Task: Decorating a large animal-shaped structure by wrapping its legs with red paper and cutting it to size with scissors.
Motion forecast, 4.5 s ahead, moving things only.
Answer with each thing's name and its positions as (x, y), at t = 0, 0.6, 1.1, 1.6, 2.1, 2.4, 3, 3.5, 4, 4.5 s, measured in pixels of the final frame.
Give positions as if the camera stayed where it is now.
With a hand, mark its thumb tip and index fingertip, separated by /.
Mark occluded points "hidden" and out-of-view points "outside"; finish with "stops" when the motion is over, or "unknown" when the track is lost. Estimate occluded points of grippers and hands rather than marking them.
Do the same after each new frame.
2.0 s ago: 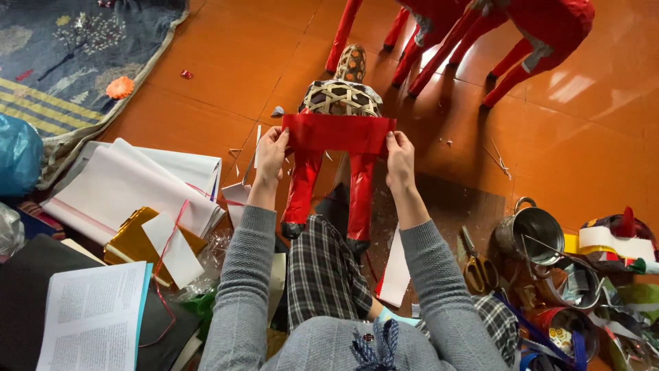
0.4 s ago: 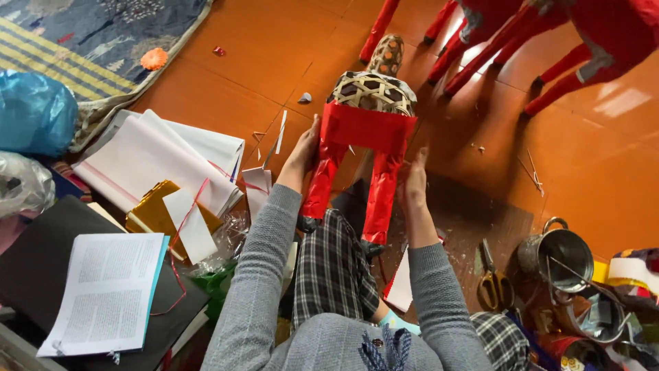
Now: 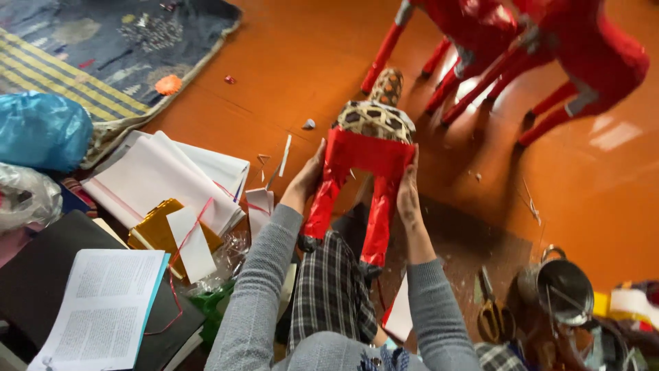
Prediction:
red paper strip with white back: (370, 154) (373, 155) (357, 142) stops
red paper strip with white back: (401, 312) (401, 312) (408, 294) (400, 292) (397, 294) (397, 289) (409, 284) (430, 278) (412, 272) (401, 263)
thin glue applicator stick: (551, 307) (551, 307) (551, 307) (551, 307) (551, 307) (551, 307) (551, 307) (561, 294) (554, 281) (429, 270)
left hand: (330, 140)/(344, 151) (322, 145)/(339, 155) (335, 265)/(348, 263) (370, 269)/(375, 272) (377, 283)/(377, 288) (392, 291)/(385, 303) (397, 289)/(394, 290) (410, 279)/(414, 257) (386, 276)/(389, 272) (388, 279)/(384, 273)
right hand: (411, 158)/(416, 141) (414, 178)/(421, 167) (413, 289)/(412, 303) (396, 298)/(402, 294) (396, 295)/(400, 295) (372, 316)/(379, 313) (522, 314)/(539, 315) (543, 305)/(548, 300) (537, 305)/(541, 295) (433, 308)/(435, 295)

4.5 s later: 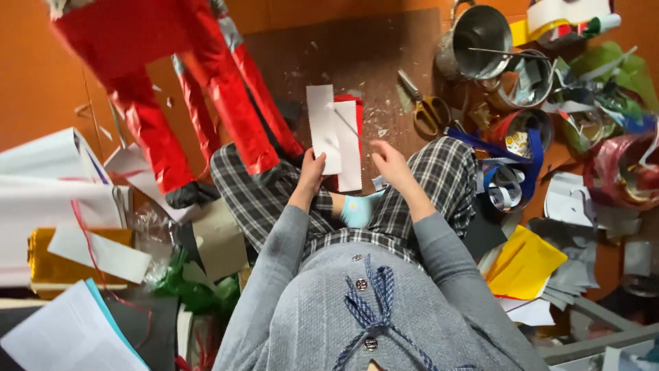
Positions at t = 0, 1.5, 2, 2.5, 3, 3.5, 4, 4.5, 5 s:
red paper strip with white back: (323, 129) (320, 133) (317, 133) (317, 132) (318, 127) (321, 129) outside outside outside
thin glue applicator stick: (348, 125) (322, 121) (334, 114) (320, 120) (459, 68) (468, 67) (482, 66) stops
left hand: (324, 150)/(318, 145) (328, 161)/(327, 161) (324, 167)/(318, 162) (315, 177)/(324, 164) (324, 150)/(331, 142) (303, 140)/(304, 134) outside (26, 30)/outside (49, 31)/outside
right hand: (372, 154)/(368, 141) (340, 147)/(332, 134) (353, 145)/(345, 127) (338, 145)/(326, 133) (463, 65)/(458, 62) (340, 131)/(333, 110) outside outside outside

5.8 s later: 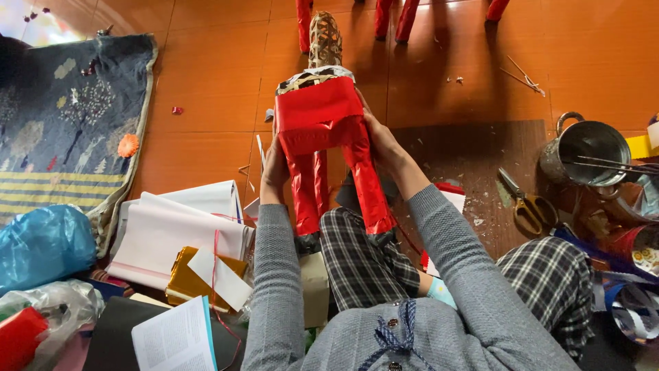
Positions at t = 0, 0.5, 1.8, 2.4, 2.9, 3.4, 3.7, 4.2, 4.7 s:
woven bamboo animal frame with red legs: (319, 105) (313, 100) (313, 104) (312, 110) (306, 109) stops
red paper strip with white back: (318, 104) (311, 98) (312, 100) (312, 107) (298, 103) stops
red paper strip with white back: (448, 211) (448, 211) (448, 211) (448, 211) (442, 226) (453, 224) (452, 223) (438, 216) (437, 214)
left hand: (274, 121)/(280, 109) (273, 137)/(281, 132) (268, 118)/(287, 117) (246, 147)/(267, 138) (321, 229)/(318, 207) (418, 228)/(414, 233) (422, 243)/(420, 233) (416, 232)/(415, 225) (422, 233)/(416, 225)
right hand: (358, 106)/(352, 99) (366, 115)/(371, 94) (357, 97)/(360, 90) (346, 107)/(346, 96) (420, 206)/(423, 202) (432, 252)/(433, 247) (465, 226)/(462, 222) (633, 167)/(636, 167) (599, 201)/(597, 187)

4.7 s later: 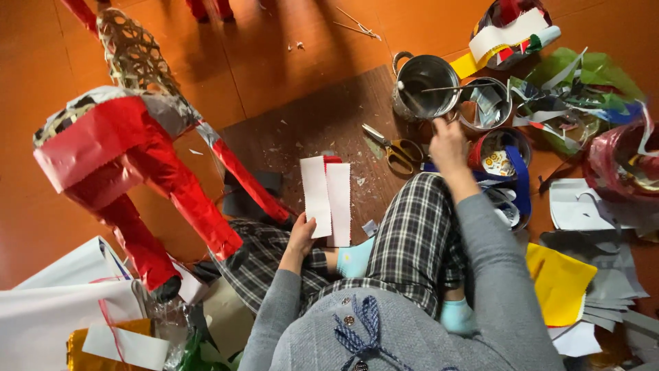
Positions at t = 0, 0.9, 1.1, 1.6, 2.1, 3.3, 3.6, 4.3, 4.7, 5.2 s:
red paper strip with white back: (316, 196) (316, 191) (317, 192) (325, 186) (312, 188) (313, 202) (301, 205) (211, 218) outside (39, 182)
thin glue applicator stick: (417, 105) (317, 200) (306, 187) (327, 242) (323, 243) (324, 196) (401, 119) hidden hidden (415, 123)
left hand: (315, 215)/(310, 208) (315, 211)/(312, 207) (321, 215)/(318, 209) (320, 215)/(322, 214) (307, 213)/(313, 213) (324, 250)/(323, 232) (307, 238)/(309, 226) (152, 269)/(142, 272) outside (48, 189)/(37, 163)
right hand: (439, 134)/(433, 123) (348, 208)/(339, 194) (337, 200)/(326, 190) (357, 263)/(353, 251) (356, 265)/(356, 264) (329, 198)/(325, 181) (408, 122)/(398, 123) (268, 192)/(256, 187) (82, 100)/(98, 111) (115, 122)/(94, 98)

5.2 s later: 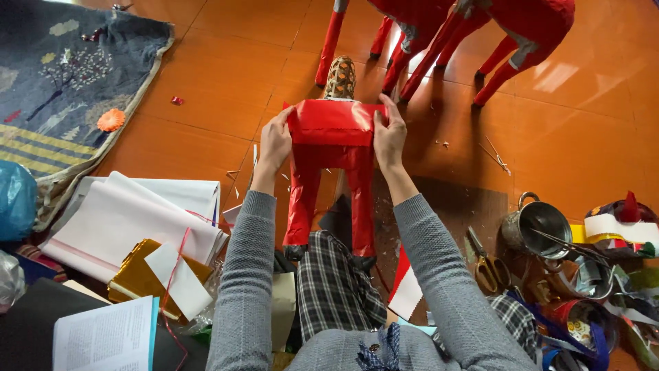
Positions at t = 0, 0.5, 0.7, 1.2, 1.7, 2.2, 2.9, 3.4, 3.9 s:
woven bamboo animal frame with red legs: (333, 126) (335, 127) (336, 127) (335, 127) (333, 126) (335, 125) (341, 138) (378, 128) (419, 178)
red paper strip with white back: (334, 116) (336, 117) (337, 117) (337, 115) (336, 114) (338, 113) (345, 129) (383, 145) (412, 234)
left hand: (285, 124)/(294, 106) (288, 128)/(297, 112) (291, 127)/(302, 112) (301, 136)/(304, 129) (300, 135)/(302, 135) (300, 133)/(303, 137) (312, 228)/(297, 200) (342, 253)/(328, 204) (399, 232)/(390, 206)
right hand: (376, 112)/(380, 93) (375, 118)/(369, 114) (375, 122)/(369, 113) (373, 126)/(351, 128) (389, 122)/(385, 107) (367, 126)/(370, 107) (370, 246)/(363, 209) (391, 272)/(397, 221) (414, 239)/(418, 227)

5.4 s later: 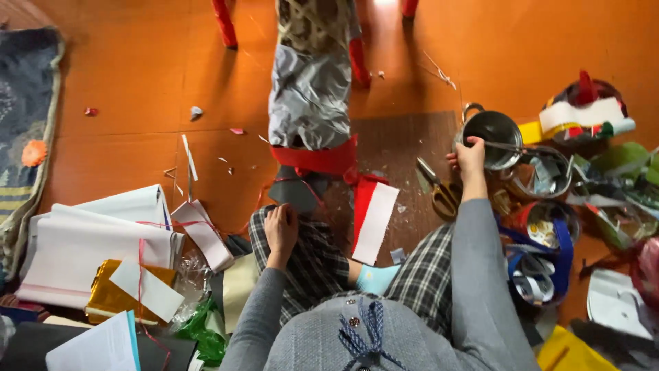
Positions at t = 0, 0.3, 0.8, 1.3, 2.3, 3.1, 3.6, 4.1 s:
red paper strip with white back: (375, 224) (375, 224) (375, 224) (375, 224) (366, 228) (362, 238) (378, 236) (381, 237)
left hand: (294, 211)/(289, 206) (298, 187)/(278, 171) (316, 157)/(296, 135) (307, 155)/(292, 134) (339, 239)/(344, 234) (337, 238)/(349, 234) (363, 250)/(365, 237) (359, 250)/(362, 242)
right hand: (455, 146)/(466, 137) (367, 141)/(365, 121) (344, 137)/(338, 136) (341, 137)/(343, 132) (361, 239)/(368, 233) (382, 229)/(384, 219) (493, 179)/(511, 177) (526, 169)/(549, 151)

